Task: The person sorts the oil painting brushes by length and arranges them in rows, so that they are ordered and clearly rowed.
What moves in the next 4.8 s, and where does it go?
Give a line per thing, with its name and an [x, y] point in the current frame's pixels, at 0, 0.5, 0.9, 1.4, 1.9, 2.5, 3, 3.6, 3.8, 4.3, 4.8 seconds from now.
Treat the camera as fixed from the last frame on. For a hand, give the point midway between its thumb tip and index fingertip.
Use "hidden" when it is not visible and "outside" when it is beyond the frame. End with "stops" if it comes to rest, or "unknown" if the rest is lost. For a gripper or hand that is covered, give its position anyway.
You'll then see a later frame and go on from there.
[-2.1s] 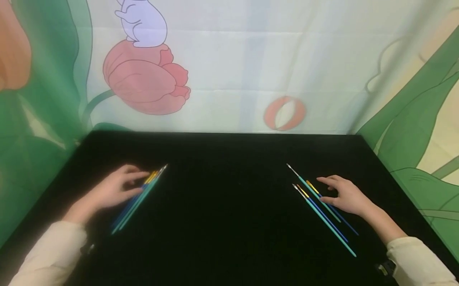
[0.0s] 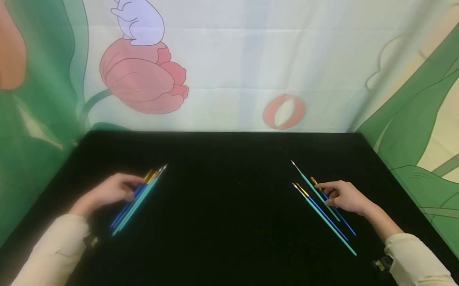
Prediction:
short blue paintbrush: [132, 198] [135, 186] [140, 182] [145, 181] [155, 177] [167, 169] [175, 164] [185, 160] [187, 160] [195, 160] [201, 158]
short blue paintbrush: [333, 206] [332, 199] [324, 196] [316, 196] [310, 189] [304, 185] [303, 183] [302, 183] [302, 183] [301, 181] [299, 180]
left hand: [147, 183] [148, 175] [152, 171] [157, 169] [165, 166] [175, 158] [183, 154] [191, 152] [193, 152] [200, 152] [205, 151]
right hand: [313, 190] [315, 186] [308, 182] [301, 181] [296, 175] [292, 171] [291, 170] [290, 169] [290, 169] [289, 168] [286, 167]

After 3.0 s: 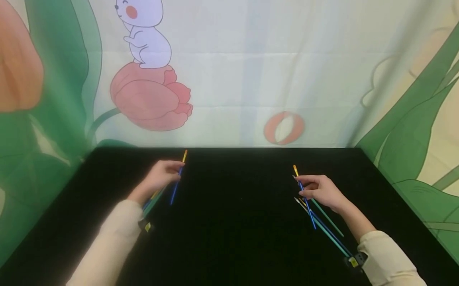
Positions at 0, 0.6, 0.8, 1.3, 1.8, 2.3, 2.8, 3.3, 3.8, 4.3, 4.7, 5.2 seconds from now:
short blue paintbrush: [179, 177] [188, 174] [190, 174] [198, 173] [204, 172] [206, 174] stops
short blue paintbrush: [305, 196] [304, 196] [304, 195] [303, 194] [300, 193] [296, 191] [285, 188] [272, 186] [263, 181] [256, 178] [250, 176] [242, 174]
left hand: [186, 168] [194, 166] [196, 166] [203, 166] [208, 164] [210, 168] stops
right hand: [292, 183] [291, 182] [292, 182] [290, 181] [288, 180] [283, 178] [274, 175] [262, 174] [255, 169] [249, 166] [244, 164] [238, 164]

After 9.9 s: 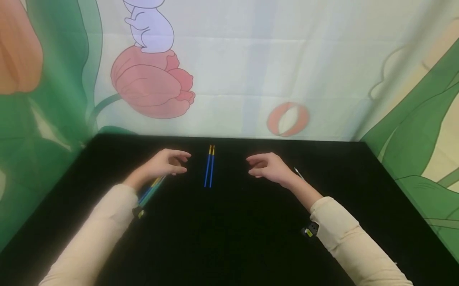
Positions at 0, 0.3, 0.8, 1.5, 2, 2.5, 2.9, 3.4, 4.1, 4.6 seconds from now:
short blue paintbrush: hidden hidden hidden [139, 201] [139, 201] [139, 201] [139, 200] [139, 197] [140, 195] [146, 189]
left hand: [192, 161] [184, 166] [175, 173] [163, 181] [156, 190] [157, 193] [155, 190] [153, 186] [155, 185] [159, 180]
right hand: [247, 164] [253, 168] [267, 174] [289, 186] [300, 193] [302, 196] [306, 197] stops

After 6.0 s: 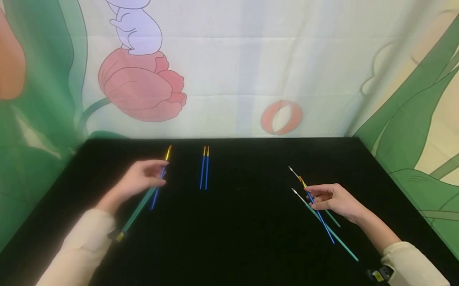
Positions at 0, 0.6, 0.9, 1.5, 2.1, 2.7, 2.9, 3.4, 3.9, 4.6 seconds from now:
short blue paintbrush: [161, 177] [169, 170] [174, 168] [178, 160] [183, 159] [187, 160] [187, 160] [192, 162] [193, 164] [198, 166]
left hand: [172, 170] [179, 163] [183, 160] [187, 154] [191, 152] [193, 154] [194, 154] [198, 156] [200, 158] [202, 159]

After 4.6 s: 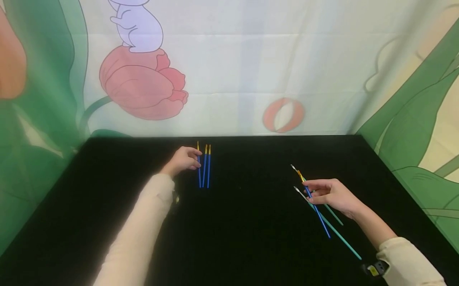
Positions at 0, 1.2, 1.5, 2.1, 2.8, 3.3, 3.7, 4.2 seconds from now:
short blue paintbrush: [313, 203] [282, 190] [277, 187] [265, 180] [255, 173] [247, 168] [241, 166] [234, 164]
right hand: [300, 188] [272, 177] [268, 172] [258, 167] [248, 161] [241, 156] [235, 154] [230, 153]

